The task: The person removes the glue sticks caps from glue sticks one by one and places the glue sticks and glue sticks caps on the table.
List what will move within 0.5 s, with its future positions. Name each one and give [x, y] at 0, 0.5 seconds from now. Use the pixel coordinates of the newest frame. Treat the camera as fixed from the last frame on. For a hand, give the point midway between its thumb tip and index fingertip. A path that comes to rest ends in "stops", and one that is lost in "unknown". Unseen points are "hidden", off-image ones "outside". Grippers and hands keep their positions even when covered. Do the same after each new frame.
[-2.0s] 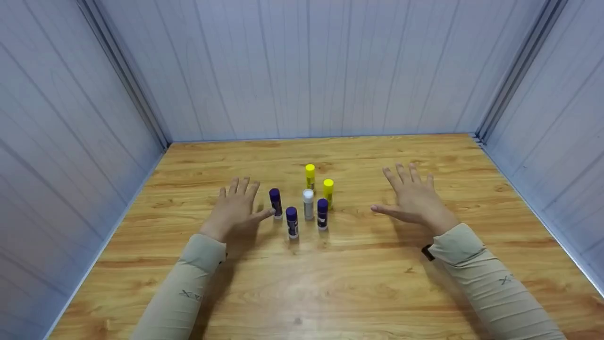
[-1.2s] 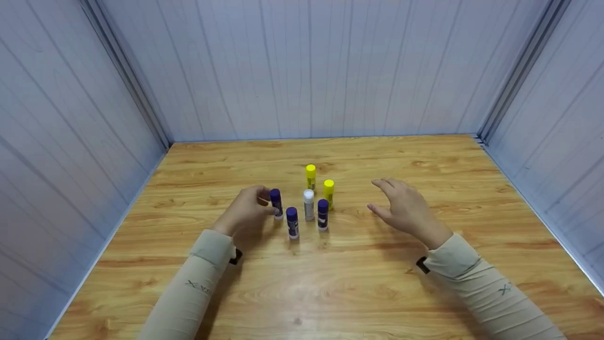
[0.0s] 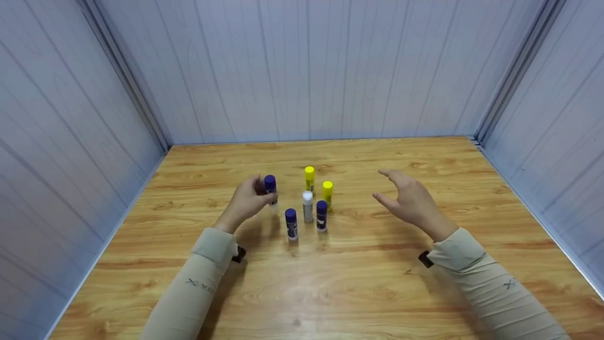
dark blue glue stick body: [272, 195] [282, 181]
dark blue glue stick cap: [270, 181] [287, 167]
left hand: [271, 191] [285, 177]

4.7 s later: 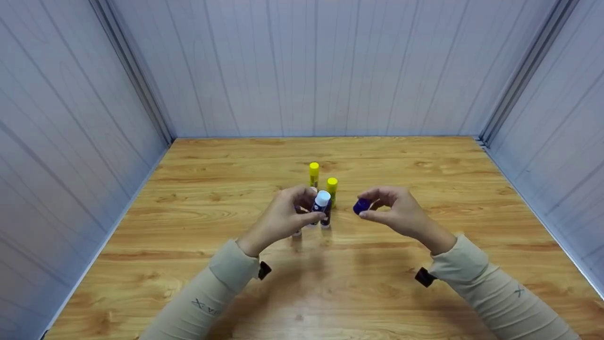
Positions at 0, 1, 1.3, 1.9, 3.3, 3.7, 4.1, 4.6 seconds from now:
dark blue glue stick body: [319, 208] [318, 233] [320, 238] [322, 244] [322, 256] stops
dark blue glue stick cap: [361, 206] [354, 257] [355, 265] stops
left hand: [321, 209] [320, 233] [321, 238] [322, 244] [322, 254] [323, 254] [321, 252] [316, 245]
right hand: [356, 206] [350, 259] [351, 266] [351, 266] [350, 266] [345, 250] [338, 225] [331, 206]

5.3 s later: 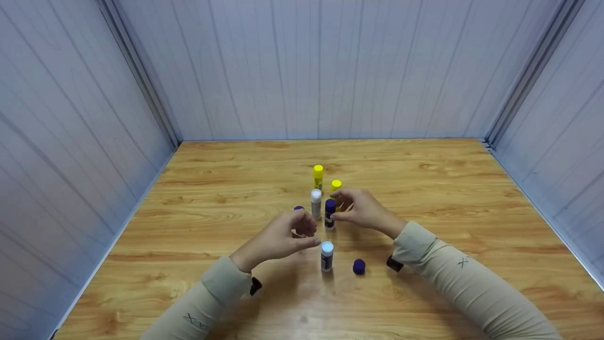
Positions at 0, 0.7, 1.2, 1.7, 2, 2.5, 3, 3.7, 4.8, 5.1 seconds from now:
dark blue glue stick body: [329, 219] [330, 216] [337, 199] [339, 191] [338, 195] [338, 197] [339, 197] [340, 196] [326, 195] [324, 195]
dark blue glue stick cap: [330, 205] [334, 202] [347, 187] [358, 180] [358, 183] [355, 187] [356, 188] [358, 185] [364, 197] [359, 211]
left hand: [316, 234] [318, 221] [323, 198] [336, 192] [342, 196] [342, 200] [343, 201] [339, 199] [326, 197] [325, 198]
right hand: [327, 206] [327, 206] [338, 191] [349, 183] [349, 186] [346, 189] [351, 186] [354, 181] [357, 197] [353, 210]

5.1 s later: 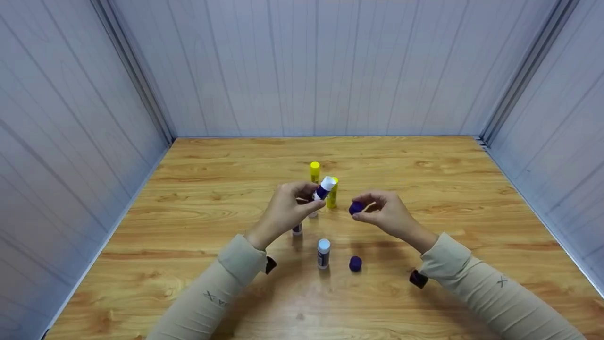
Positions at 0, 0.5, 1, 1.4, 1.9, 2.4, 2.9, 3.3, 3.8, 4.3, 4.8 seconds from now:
dark blue glue stick body: [321, 193] [321, 201] [321, 205] [320, 211] [319, 223] [321, 232] stops
dark blue glue stick cap: [356, 208] [353, 231] [353, 244] stops
left hand: [321, 195] [322, 203] [321, 208] [321, 212] [321, 224] [319, 232] [320, 235] [317, 235] [305, 222] [294, 205] [295, 219]
right hand: [349, 207] [347, 231] [347, 243] [349, 246] [349, 246] [349, 247] [348, 246] [348, 246] [353, 232] [353, 219] [353, 218]

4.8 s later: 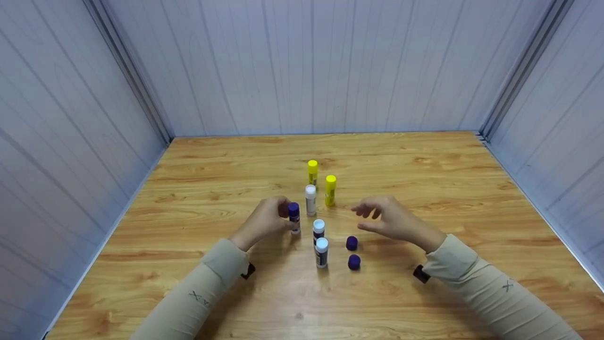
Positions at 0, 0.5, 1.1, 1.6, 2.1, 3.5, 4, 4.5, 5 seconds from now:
dark blue glue stick body: [294, 223] [294, 222] [283, 201] [292, 187] [313, 190] [334, 196] [319, 191] [314, 190] [310, 196]
dark blue glue stick cap: [293, 208] [292, 208] [283, 191] [295, 173] [324, 177] [350, 188] [370, 172] [357, 188] [349, 209]
left hand: [293, 217] [294, 220] [284, 200] [295, 186] [319, 190] [339, 197] [321, 192] [316, 191] [313, 196]
right hand: [351, 217] [353, 216] [357, 202] [358, 183] [352, 179] [345, 186] [367, 171] [352, 187] [343, 209]

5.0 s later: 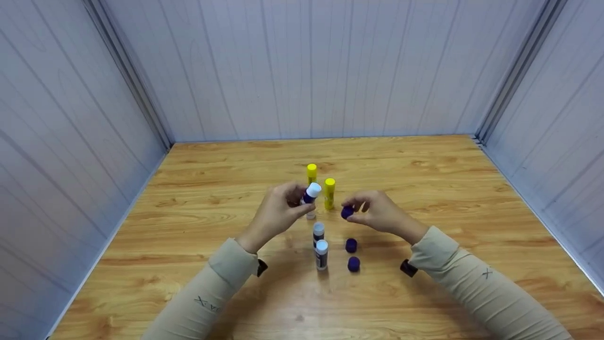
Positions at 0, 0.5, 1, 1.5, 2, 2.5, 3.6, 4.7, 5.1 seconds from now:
dark blue glue stick body: [309, 198] [303, 203] [303, 205] [307, 208] [314, 216] stops
dark blue glue stick cap: [347, 212] [348, 223] stops
white glue stick: [311, 213] [311, 213] [311, 213] [311, 213] [311, 213] [311, 213] [311, 213] [307, 194] [305, 193]
left hand: [312, 199] [307, 202] [306, 204] [311, 209] [316, 215] [315, 215] [306, 200] stops
right hand: [341, 211] [343, 223] [343, 230] stops

